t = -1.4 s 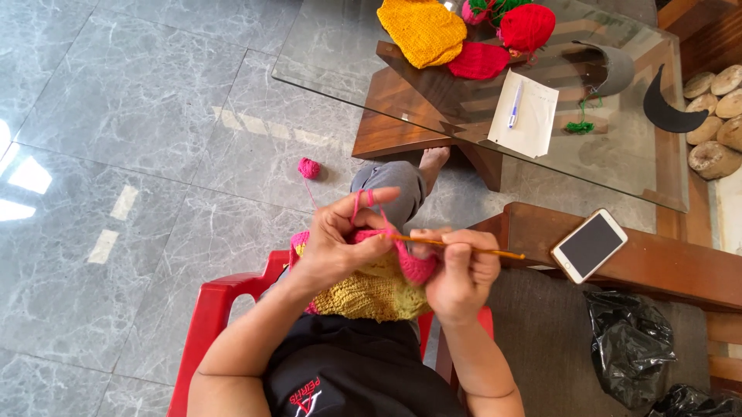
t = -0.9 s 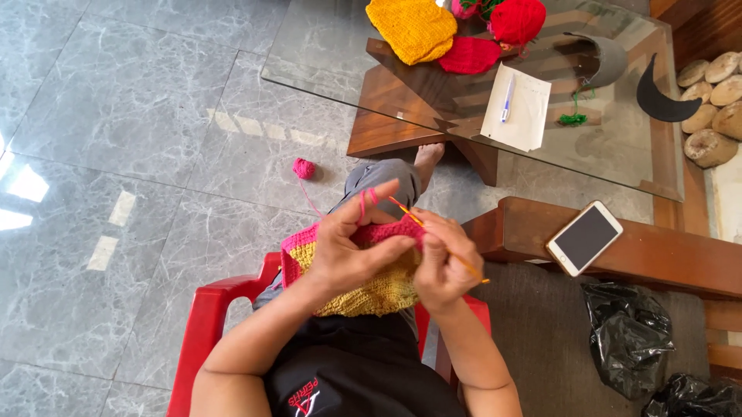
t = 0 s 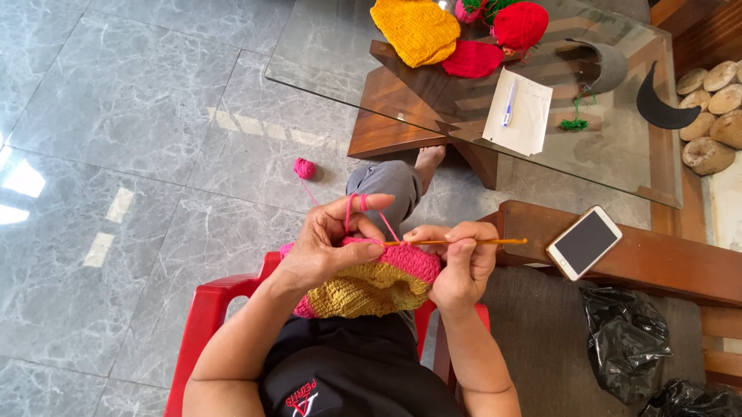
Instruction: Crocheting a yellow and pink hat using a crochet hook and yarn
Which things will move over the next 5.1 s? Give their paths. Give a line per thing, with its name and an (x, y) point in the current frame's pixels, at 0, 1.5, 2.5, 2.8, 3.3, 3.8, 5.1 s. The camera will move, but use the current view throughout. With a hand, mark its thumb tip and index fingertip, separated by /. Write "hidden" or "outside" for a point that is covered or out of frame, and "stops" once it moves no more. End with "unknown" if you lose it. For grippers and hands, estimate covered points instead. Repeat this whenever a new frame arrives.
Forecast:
orange crochet hook: (454, 242) (453, 243) (418, 248) (444, 271) (420, 250) (464, 257) (465, 248)
left hand: (383, 253)/(388, 196) (387, 247)/(389, 226) (398, 248)/(351, 158) (389, 251)/(357, 159) (393, 250)/(365, 170) (386, 244)/(383, 192) (386, 244)/(373, 159)
right hand: (475, 241)/(455, 240) (467, 235)/(451, 240) (412, 255)/(414, 247) (441, 269)/(430, 257) (414, 259)/(411, 243) (467, 261)/(449, 255) (484, 243)/(465, 246)

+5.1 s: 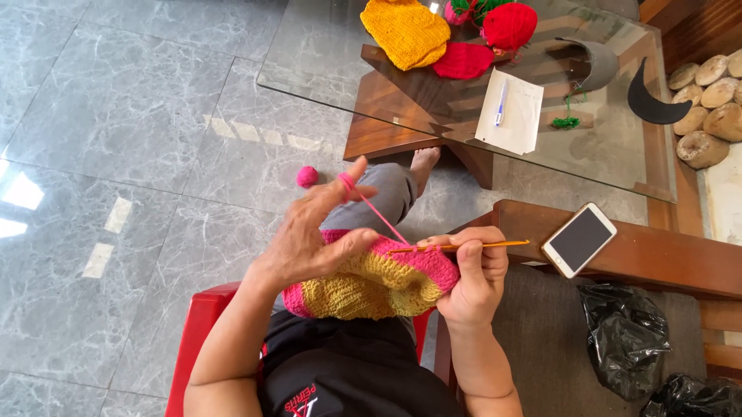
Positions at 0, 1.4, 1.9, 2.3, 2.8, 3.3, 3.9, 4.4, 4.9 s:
orange crochet hook: (459, 247) (451, 282) (444, 297) (439, 290) (440, 296) (457, 262) (440, 286) (451, 303) (469, 245)
yellow and pink crocheted hat: (369, 279) (358, 287) (355, 291) (357, 290) (358, 295) (366, 289) (362, 291) (358, 294) (368, 284)
left hand: (380, 244)/(364, 161) (380, 265)/(390, 201) (367, 261)/(388, 215) (380, 255)/(382, 194) (390, 262)/(391, 195) (398, 239)/(392, 188) (384, 231)/(386, 197) (379, 238)/(384, 217) (381, 229)/(381, 222)
right hand: (477, 241)/(458, 244) (445, 290)/(436, 272) (440, 305)/(432, 290) (428, 299)/(427, 282) (433, 307)/(429, 288) (458, 272)/(448, 254) (440, 284)/(439, 274) (445, 304)/(444, 290) (489, 252)/(471, 244)

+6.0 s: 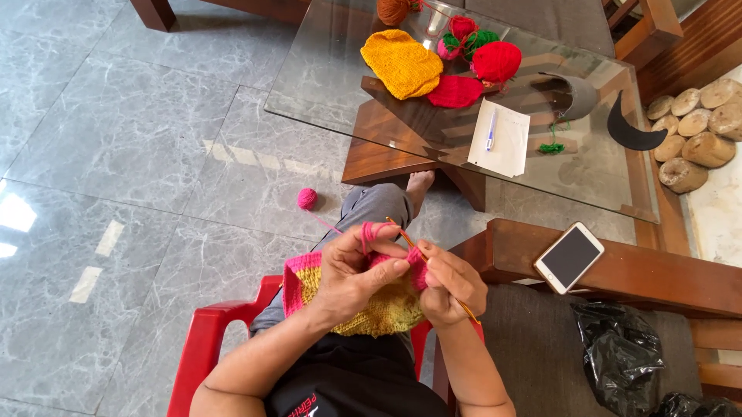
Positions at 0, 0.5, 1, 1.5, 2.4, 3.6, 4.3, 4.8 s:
orange crochet hook: (432, 270) (448, 270) (465, 267) (467, 291) (464, 270) (435, 268) (447, 256) (398, 284)
left hand: (406, 263)/(395, 226) (389, 260)/(382, 261) (386, 253)/(354, 247) (385, 260)/(357, 245) (397, 274)/(389, 235) (391, 266)/(364, 194) (374, 266)/(374, 215) (379, 255)/(367, 208)
right hand: (429, 275)/(431, 267) (454, 278)/(448, 263) (479, 273)/(463, 263) (479, 305)/(465, 287) (478, 274)/(458, 267) (424, 262)/(422, 263) (458, 256)/(442, 255) (388, 289)/(389, 282)

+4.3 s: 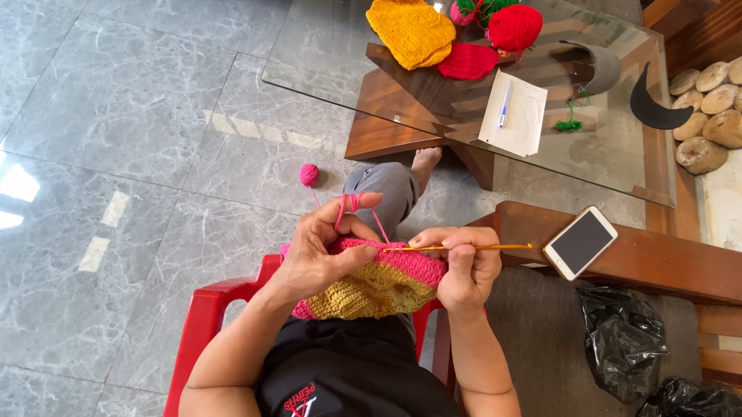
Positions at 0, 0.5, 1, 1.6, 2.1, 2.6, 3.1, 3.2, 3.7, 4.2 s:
orange crochet hook: (457, 247) (403, 272) (462, 271) (454, 238) (443, 254) (412, 262) (470, 275) (468, 268) (466, 242) (447, 269)
left hand: (378, 255)/(379, 200) (384, 243)/(372, 192) (380, 247)/(374, 226) (369, 219)/(372, 199) (405, 256)/(376, 170) (407, 259)/(367, 175) (385, 252)/(383, 202) (389, 252)/(387, 204) (366, 221)/(359, 220) (411, 255)/(378, 178)
right hand: (470, 247)/(452, 245) (392, 278)/(394, 270) (472, 274)/(450, 263) (465, 233)/(448, 238) (448, 255)/(436, 249) (403, 270)/(404, 262) (478, 283)/(460, 268) (479, 271)/(459, 263) (485, 237)/(467, 239) (440, 259)/(429, 266)

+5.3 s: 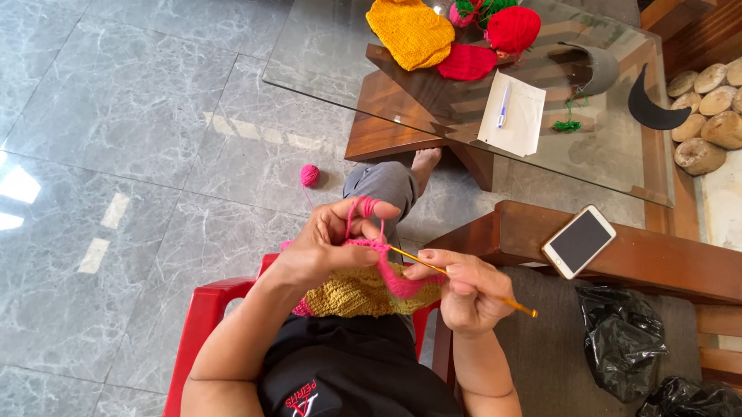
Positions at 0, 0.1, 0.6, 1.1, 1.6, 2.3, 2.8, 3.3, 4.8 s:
orange crochet hook: (461, 279) (462, 273) (452, 252) (463, 245) (456, 251) (452, 240) (436, 253) (445, 245) (449, 276)
left hand: (384, 259)/(393, 212) (379, 254)/(392, 213) (397, 251)/(399, 212) (370, 277)/(382, 188) (405, 268)/(381, 179) (388, 258)/(384, 197) (388, 254)/(376, 189) (388, 253)/(367, 183) (384, 248)/(384, 207)
right hand: (467, 290)/(454, 275) (475, 280)/(457, 270) (455, 246)/(443, 246) (470, 238)/(446, 238) (472, 263)/(451, 250) (480, 239)/(461, 237) (438, 248)/(413, 247) (442, 244)/(433, 241) (422, 266)/(414, 254)

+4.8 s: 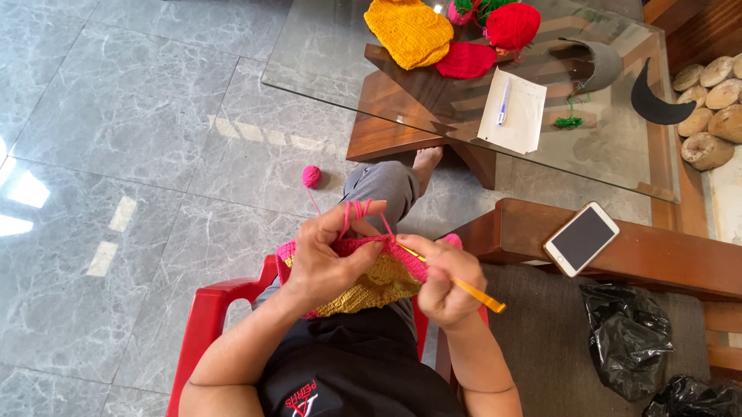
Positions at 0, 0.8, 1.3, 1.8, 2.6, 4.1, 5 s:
orange crochet hook: (448, 276) (439, 283) (417, 243) (445, 242) (408, 248) (422, 264) (444, 297)
left hand: (383, 248)/(382, 208) (381, 247)/(375, 218) (397, 254)/(372, 174) (347, 207)/(339, 216) (405, 252)/(350, 166) (393, 259)/(374, 180) (369, 258)/(383, 204)
right hand: (420, 267)/(413, 254) (425, 287)/(424, 267) (418, 245)/(407, 237) (457, 233)/(442, 239) (402, 255)/(401, 251) (416, 274)/(414, 261) (440, 304)/(435, 290)

